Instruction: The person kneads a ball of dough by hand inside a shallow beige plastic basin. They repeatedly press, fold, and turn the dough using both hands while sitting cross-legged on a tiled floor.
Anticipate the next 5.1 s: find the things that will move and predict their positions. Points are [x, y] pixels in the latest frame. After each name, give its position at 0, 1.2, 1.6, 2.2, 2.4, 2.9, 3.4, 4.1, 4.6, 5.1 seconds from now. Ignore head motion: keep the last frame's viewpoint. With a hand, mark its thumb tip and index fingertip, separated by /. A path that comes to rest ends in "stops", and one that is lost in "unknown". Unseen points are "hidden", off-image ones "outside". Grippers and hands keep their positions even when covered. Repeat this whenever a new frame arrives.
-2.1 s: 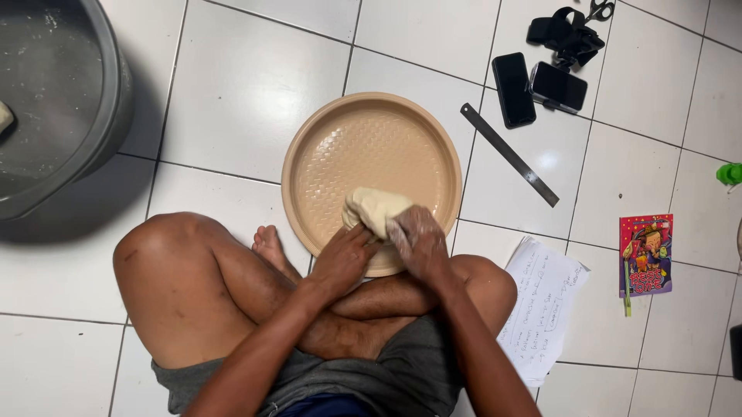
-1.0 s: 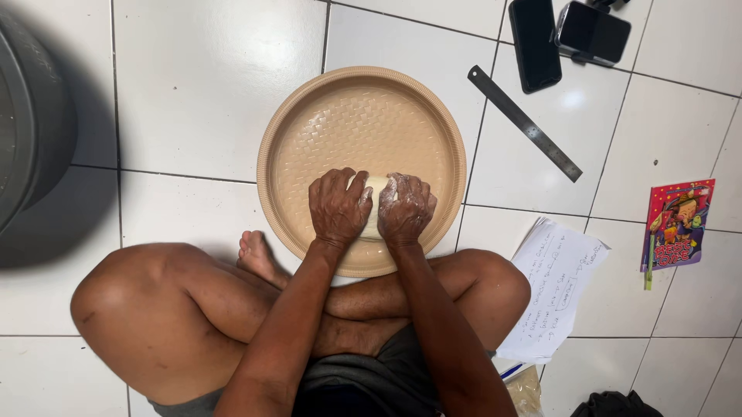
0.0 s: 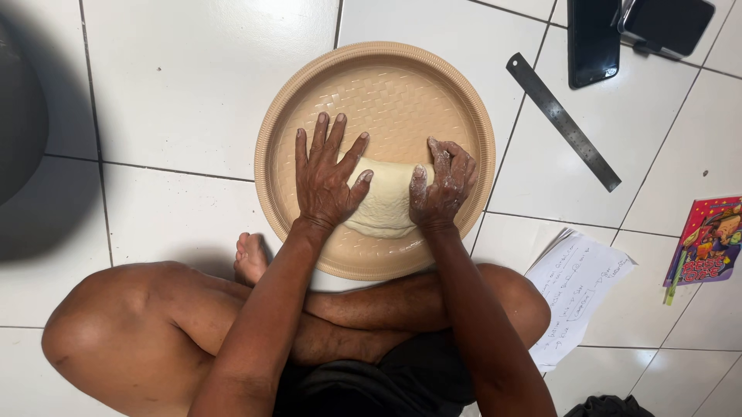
ball of pale dough: [384, 197] [387, 190] [393, 168] [383, 146] [386, 143] [405, 136] [407, 176] [389, 239] [377, 218] [375, 195]
shallow beige plastic basin: [374, 161] [374, 161] [374, 161] [374, 161] [374, 161] [394, 136] [401, 155] [374, 168] stops
left hand: [374, 172]/[369, 136] [389, 157]/[375, 151] [368, 125]/[350, 95] [355, 86]/[337, 56] [355, 84]/[338, 59] [396, 181]/[365, 141] [401, 236]/[412, 197] [376, 216]/[370, 200] [367, 197]/[366, 186] [367, 161]/[358, 166]
right hand: [418, 168]/[429, 139] [395, 136]/[400, 147] [386, 99]/[394, 111] [401, 95]/[410, 81] [384, 92]/[402, 81] [349, 67]/[366, 86] [383, 136]/[410, 124] [382, 293]/[376, 286] [398, 202]/[388, 192] [398, 162]/[397, 165]

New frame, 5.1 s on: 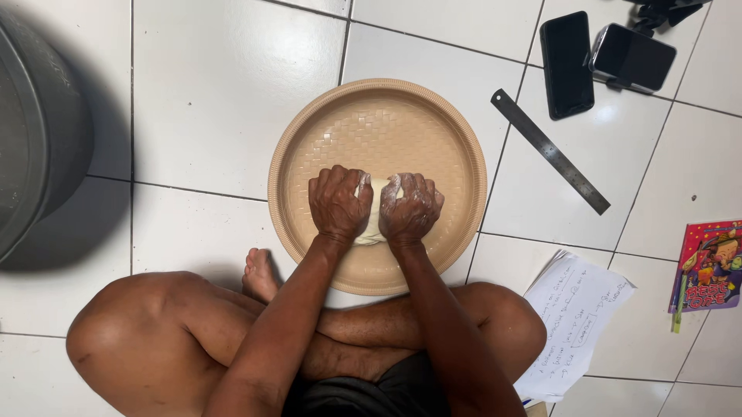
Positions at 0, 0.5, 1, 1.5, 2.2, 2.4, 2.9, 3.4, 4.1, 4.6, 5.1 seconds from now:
ball of pale dough: [374, 210] [375, 196] [377, 188] [387, 162] [380, 190] [370, 210] [370, 246] [362, 245] [363, 220] [364, 198] [373, 182]
shallow beige plastic basin: [377, 186] [380, 179] [384, 172] [382, 167] [376, 168] [376, 169] [374, 176] stops
left hand: [367, 179]/[359, 184] [371, 159]/[357, 170] [373, 149]/[357, 158] [349, 157]/[349, 143] [389, 255]/[395, 213] [387, 269]/[385, 231] [385, 225]/[374, 205] [352, 238]/[353, 216] [356, 193]/[350, 186] [357, 159]/[344, 166] [347, 153]/[340, 143]
right hand: [396, 180]/[395, 183] [399, 155]/[403, 170] [394, 126]/[396, 157] [360, 114]/[373, 130] [374, 147]/[398, 145] [371, 227]/[392, 213] [347, 314]/[348, 291] [375, 231]/[372, 223] [389, 197]/[390, 200] [381, 152]/[396, 158] [359, 120]/[372, 140]

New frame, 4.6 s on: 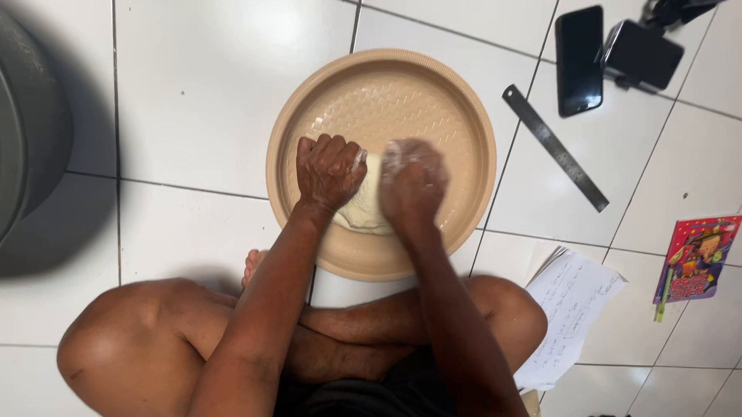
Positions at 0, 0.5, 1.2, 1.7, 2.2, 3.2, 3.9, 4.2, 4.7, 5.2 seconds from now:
ball of pale dough: [372, 193] [383, 178] [397, 188] [374, 247] [373, 225] [375, 253] [374, 209] [379, 193] [388, 170] [394, 200]
shallow beige plastic basin: [381, 164] [381, 164] [381, 164] [367, 182] [371, 160] [371, 160] [371, 160] [371, 160] [371, 160] [381, 172]
left hand: [367, 153]/[352, 160] [359, 148]/[350, 136] [412, 215]/[340, 180] [358, 262]/[345, 195] [391, 250]/[338, 216] [357, 239]/[373, 229] [360, 165]/[356, 178] [353, 143]/[349, 141] [342, 116]/[342, 128] [403, 229]/[364, 211]
right hand: [391, 147]/[405, 152] [368, 111]/[379, 132] [392, 147]/[416, 145] [387, 280]/[400, 260] [372, 224]/[378, 191] [391, 244]/[386, 228] [388, 161]/[393, 168] [377, 129]/[389, 158] [442, 150]/[428, 139] [371, 157]/[410, 156]

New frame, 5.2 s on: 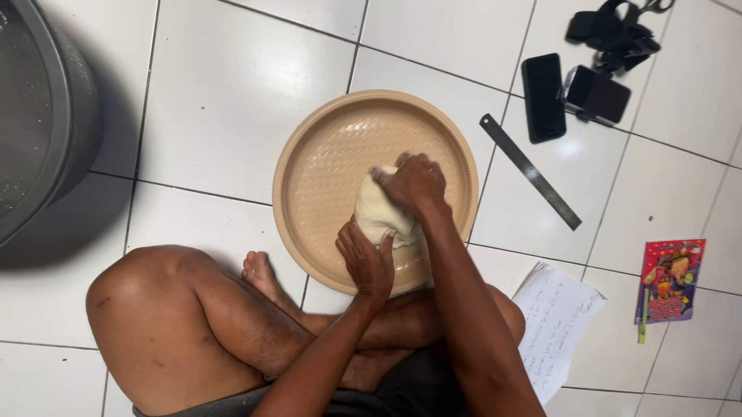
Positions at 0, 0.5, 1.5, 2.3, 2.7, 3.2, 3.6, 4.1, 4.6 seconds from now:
ball of pale dough: [385, 207] [385, 243] [379, 214] [385, 191] [388, 194] [373, 225] [381, 245] [368, 236] [370, 218]
shallow beige plastic basin: [374, 192] [370, 184] [370, 184] [370, 184] [367, 192] [361, 189] stops
left hand: [392, 235]/[357, 217] [369, 206]/[365, 204] [367, 197]/[369, 191] [357, 153]/[354, 171] [394, 259]/[402, 241] [381, 270]/[383, 263] [383, 214]/[372, 205] [366, 237]/[368, 215] [362, 200]/[357, 186]
right hand: [365, 166]/[400, 169] [374, 278]/[371, 260] [383, 203]/[391, 194] [382, 137]/[391, 152] [393, 133]/[406, 145] [376, 259]/[383, 246] [384, 286]/[376, 280] [380, 231]/[380, 218] [386, 192]/[391, 195]

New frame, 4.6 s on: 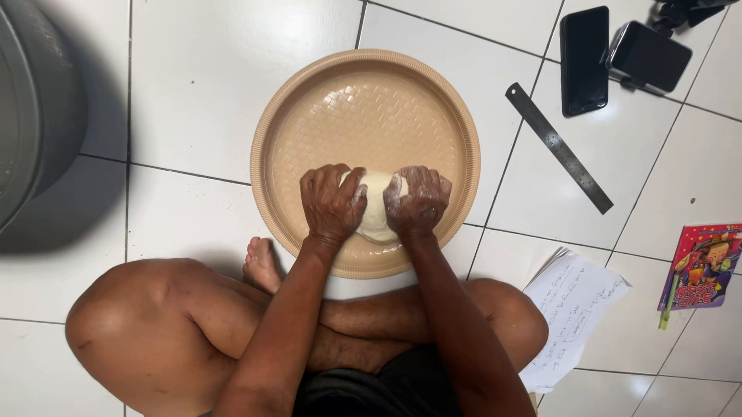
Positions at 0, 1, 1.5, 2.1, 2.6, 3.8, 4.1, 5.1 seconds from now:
ball of pale dough: [376, 205] [390, 174] [377, 201] [382, 239] [376, 231] [383, 180] [387, 174] [385, 166]
shallow beige plastic basin: [365, 163] [367, 171] [374, 163] [361, 161] [361, 161] [361, 161] [361, 161] [384, 171]
left hand: [366, 186]/[362, 170] [394, 237]/[377, 202] [383, 259]/[390, 235] [386, 209]/[374, 197] [371, 216]/[371, 204] [380, 145]/[370, 134] [380, 125]/[367, 134] [389, 183]/[349, 179]
right hand: [394, 176]/[400, 179] [386, 91]/[394, 94] [374, 231]/[393, 210] [359, 318]/[358, 296] [381, 232]/[383, 212] [392, 125]/[396, 144] [398, 116]/[398, 125] [347, 117]/[344, 108]

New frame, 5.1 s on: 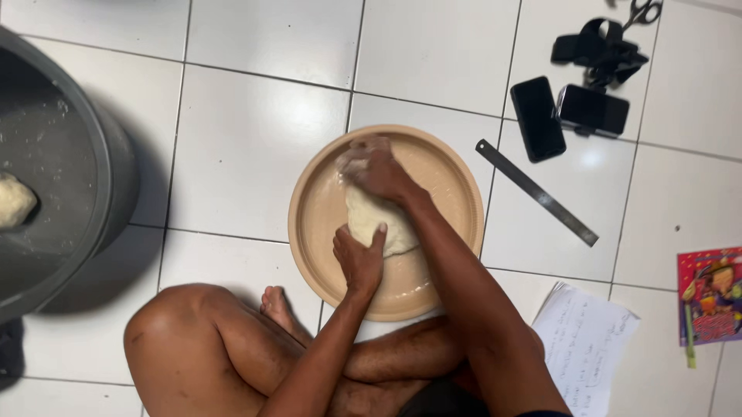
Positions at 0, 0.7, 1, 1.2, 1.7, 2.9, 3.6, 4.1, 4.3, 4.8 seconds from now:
ball of pale dough: [380, 213] [383, 259] [387, 274] [392, 272] [385, 261] [384, 223] [385, 207] [388, 194] [391, 193] [372, 242]
shallow beige plastic basin: [386, 222] [385, 227] [382, 232] [382, 232] [382, 232] [387, 210] [391, 199] [391, 195] [394, 195] [375, 238]
left hand: [385, 227]/[352, 227] [364, 268]/[350, 243] [369, 245]/[368, 234] [376, 247]/[377, 246] [379, 243]/[378, 237] [380, 193]/[370, 199] [377, 167]/[367, 180] [346, 165]/[355, 161] [361, 166]/[357, 164] [378, 279]/[346, 247]
right hand: [345, 176]/[343, 169] [385, 294]/[377, 271] [364, 319]/[365, 296] [407, 260]/[402, 252] [400, 248]/[396, 242] [408, 190]/[411, 205] [399, 161]/[410, 178] [370, 144]/[383, 164] [363, 143]/[382, 160] [370, 194]/[384, 189]

